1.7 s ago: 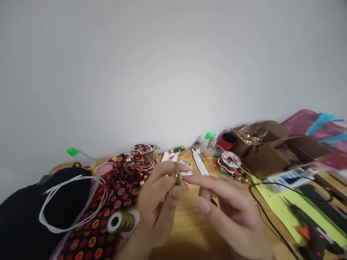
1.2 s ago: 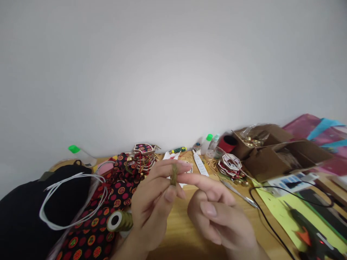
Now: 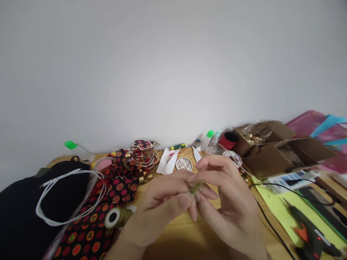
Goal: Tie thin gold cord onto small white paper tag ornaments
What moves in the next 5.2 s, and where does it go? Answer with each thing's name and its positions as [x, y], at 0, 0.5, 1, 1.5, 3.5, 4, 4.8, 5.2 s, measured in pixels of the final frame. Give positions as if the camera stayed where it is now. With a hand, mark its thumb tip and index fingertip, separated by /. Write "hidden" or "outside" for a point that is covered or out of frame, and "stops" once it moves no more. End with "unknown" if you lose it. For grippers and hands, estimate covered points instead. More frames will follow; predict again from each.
thin gold cord: [196, 188] [194, 185] [195, 201] [198, 181] [195, 209] [196, 208] [193, 203] [191, 201]
left hand: [194, 199]/[197, 229] [192, 197]/[203, 213] [185, 209]/[196, 213] [195, 189]/[200, 216] [199, 213]/[185, 233] [197, 209]/[184, 227] [190, 199]/[175, 220] [188, 201]/[174, 217]
right hand: [199, 191]/[191, 183] [202, 189]/[196, 188] [208, 195]/[199, 201] [208, 180]/[202, 179] unknown

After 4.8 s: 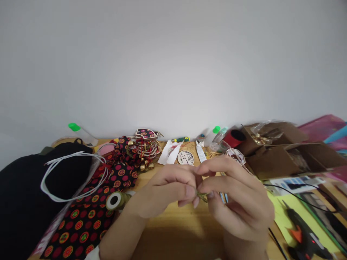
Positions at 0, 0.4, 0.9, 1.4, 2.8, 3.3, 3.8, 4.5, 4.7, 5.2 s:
thin gold cord: [202, 195] [199, 193] [200, 192] [198, 191] [192, 168] [191, 168] [194, 175] [192, 170] [192, 170] [193, 172]
left hand: [199, 191]/[180, 210] [196, 193]/[179, 207] [198, 200]/[181, 213] [197, 198]/[178, 210] [188, 172]/[178, 184] [188, 172]/[177, 184] [192, 176]/[178, 189] [190, 173]/[179, 189] [190, 174]/[178, 193] [190, 174]/[179, 195]
right hand: [214, 185]/[200, 196] [211, 182]/[198, 194] [203, 183]/[203, 184] [196, 185]/[205, 195] [197, 172]/[192, 172] [193, 178]/[190, 179] [191, 190]/[206, 198] [194, 172]/[197, 191] [196, 170]/[197, 190] [196, 171]/[200, 192]

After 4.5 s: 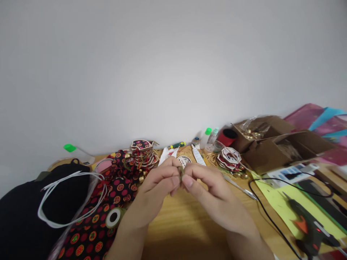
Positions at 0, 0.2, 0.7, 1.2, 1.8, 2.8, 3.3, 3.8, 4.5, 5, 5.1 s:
thin gold cord: [182, 176] [181, 176] [182, 178] [183, 173] [181, 176] [183, 175] [187, 174] [187, 174] [188, 172] stops
left hand: [180, 179]/[171, 197] [180, 180]/[170, 200] [180, 180]/[171, 202] [179, 171]/[175, 194] [174, 169]/[168, 195] [183, 175]/[193, 170] [186, 181]/[191, 164] [191, 187]/[190, 166] [190, 179]/[199, 167] [185, 172]/[198, 163] [185, 172]/[197, 161]
right hand: [182, 177]/[188, 196] [184, 175]/[187, 195] [184, 176]/[189, 196] [188, 172]/[185, 192] [187, 175]/[191, 194] [188, 173]/[191, 188] [192, 173]/[194, 186] [194, 173]/[193, 185] [197, 175]/[198, 189] stops

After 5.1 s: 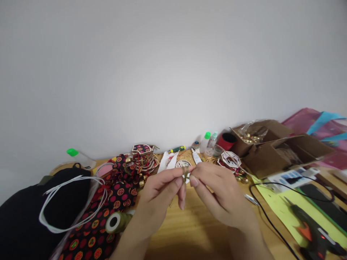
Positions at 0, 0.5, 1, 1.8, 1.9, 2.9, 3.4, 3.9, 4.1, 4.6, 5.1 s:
left hand: [183, 177]/[194, 166] [185, 181]/[193, 164] [187, 184]/[198, 170] [192, 188]/[198, 169] [191, 188]/[197, 167] [185, 189]/[194, 167] [185, 192]/[190, 175] [184, 195]/[188, 177] [185, 196]/[190, 178] [185, 195]/[194, 177] [184, 194]/[194, 177]
right hand: [193, 181]/[193, 194] [193, 178]/[194, 193] [194, 178]/[195, 193] [193, 180]/[191, 193] [193, 179]/[191, 193] [192, 178]/[189, 184] [193, 181]/[191, 186] [194, 183]/[193, 187] [194, 182]/[193, 186] stops

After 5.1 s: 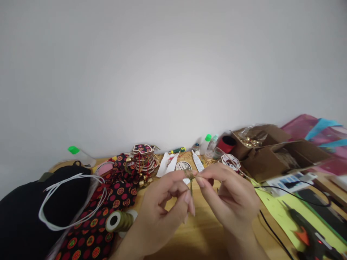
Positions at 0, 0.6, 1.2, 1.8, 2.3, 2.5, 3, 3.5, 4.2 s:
thin gold cord: [191, 178] [189, 179] [191, 177] [194, 178] [197, 183] [198, 183] [201, 183] [204, 189] [203, 183]
left hand: [186, 192]/[196, 176] [187, 194]/[194, 176] [190, 196]/[194, 172] [187, 195]/[195, 176] [187, 198]/[198, 179] [190, 200]/[198, 178] [191, 212]/[201, 178] [186, 224]/[203, 184] [183, 207]/[204, 178]
right hand: [199, 179]/[197, 182] [197, 179]/[196, 184] [197, 178]/[194, 181] [201, 178]/[199, 182] [202, 179]/[203, 183] [203, 178]/[203, 183] [207, 177]/[206, 179] [211, 183]/[209, 186] [210, 180]/[210, 183]

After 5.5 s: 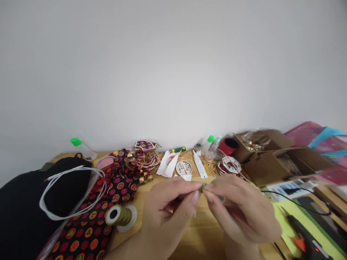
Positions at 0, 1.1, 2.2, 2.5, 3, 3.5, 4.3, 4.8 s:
thin gold cord: [202, 188] [195, 180] [198, 181] [197, 181] [197, 181] [199, 181] [202, 189] [200, 191]
left hand: [198, 195]/[210, 186] [188, 181]/[196, 194] [194, 184]/[203, 188] [190, 184]/[198, 189] [192, 184]/[199, 189] [194, 186]/[204, 183] [200, 195]/[204, 186] [194, 195]/[203, 189]
right hand: [207, 188]/[205, 194] [197, 184]/[196, 183] [201, 183]/[200, 185] [201, 184]/[199, 184] [199, 183]/[199, 183] [202, 182]/[202, 183] [206, 187]/[208, 190] [207, 187]/[209, 190]

